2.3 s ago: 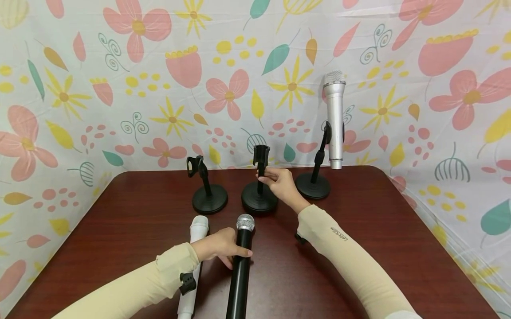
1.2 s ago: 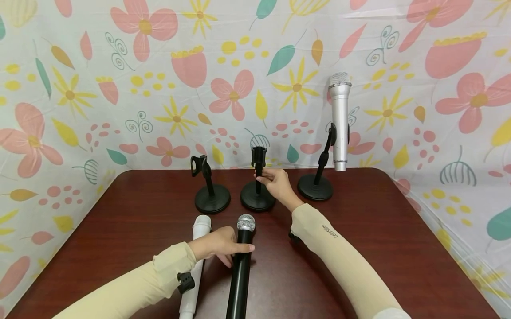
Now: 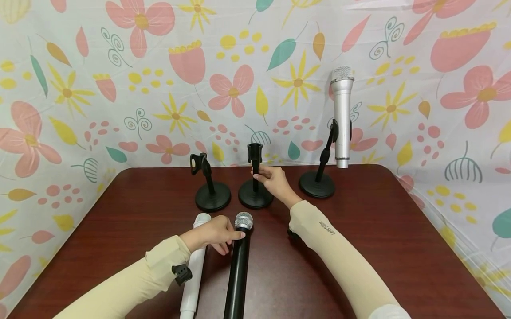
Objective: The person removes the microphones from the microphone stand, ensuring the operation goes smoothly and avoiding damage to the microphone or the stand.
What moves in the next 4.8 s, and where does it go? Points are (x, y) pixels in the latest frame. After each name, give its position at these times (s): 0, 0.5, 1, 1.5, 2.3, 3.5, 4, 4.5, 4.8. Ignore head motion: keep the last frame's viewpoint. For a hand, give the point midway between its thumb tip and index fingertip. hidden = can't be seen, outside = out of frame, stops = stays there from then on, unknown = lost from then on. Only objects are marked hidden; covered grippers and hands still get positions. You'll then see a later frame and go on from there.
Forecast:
left hand: (247, 236) (247, 234) (245, 232) (245, 209) (251, 197) (256, 199) (263, 200) (272, 202) (274, 203)
right hand: (261, 172) (264, 171) (266, 171) (276, 156) (264, 146) (261, 152) (265, 153) (280, 166) (294, 174)

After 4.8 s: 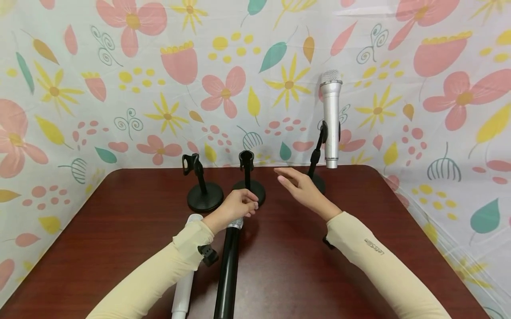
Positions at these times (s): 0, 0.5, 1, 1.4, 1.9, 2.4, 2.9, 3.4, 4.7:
silver microphone: (331, 120) (331, 120) (331, 120) (331, 120) (330, 120) (329, 122) (324, 124) (317, 128) (281, 146)
black mic stand with spring clamp: (315, 158) (315, 158) (315, 158) (315, 158) (315, 159) (313, 161) (308, 165) (303, 172) (288, 213)
left hand: (266, 203) (265, 205) (265, 208) (268, 212) (269, 212) (269, 210) (271, 206) (279, 198) (292, 131)
right hand: (285, 174) (323, 173) (328, 163) (323, 163) (319, 167) (318, 169) (314, 175) (307, 180) (298, 197)

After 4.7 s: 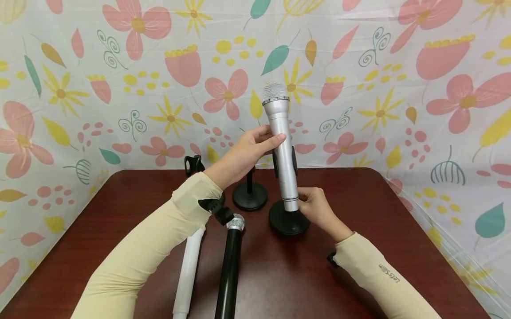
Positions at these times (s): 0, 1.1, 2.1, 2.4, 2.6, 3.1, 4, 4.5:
silver microphone: (283, 147) (272, 144) (263, 133) (251, 138) (243, 141) (259, 200) (282, 254) (289, 265)
black mic stand with spring clamp: (289, 214) (291, 212) (293, 185) (306, 186) (304, 182) (308, 174) (301, 169) (298, 168)
left hand: (293, 133) (278, 128) (270, 122) unknown
right hand: (300, 199) (296, 192) (302, 187) (312, 192) (311, 187) (312, 181) (306, 175) (302, 174)

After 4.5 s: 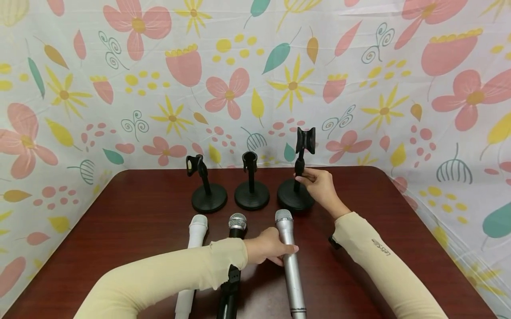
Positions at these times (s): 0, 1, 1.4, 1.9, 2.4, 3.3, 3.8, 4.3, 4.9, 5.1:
black mic stand with spring clamp: (299, 167) (294, 168) (291, 169) (292, 169) (293, 168) (294, 170) (293, 170) (293, 172) (291, 178) (291, 179)
left hand: (300, 247) (304, 252) (303, 252) (298, 245) (301, 182) (309, 134) (310, 138) (308, 142) (306, 156) (306, 157)

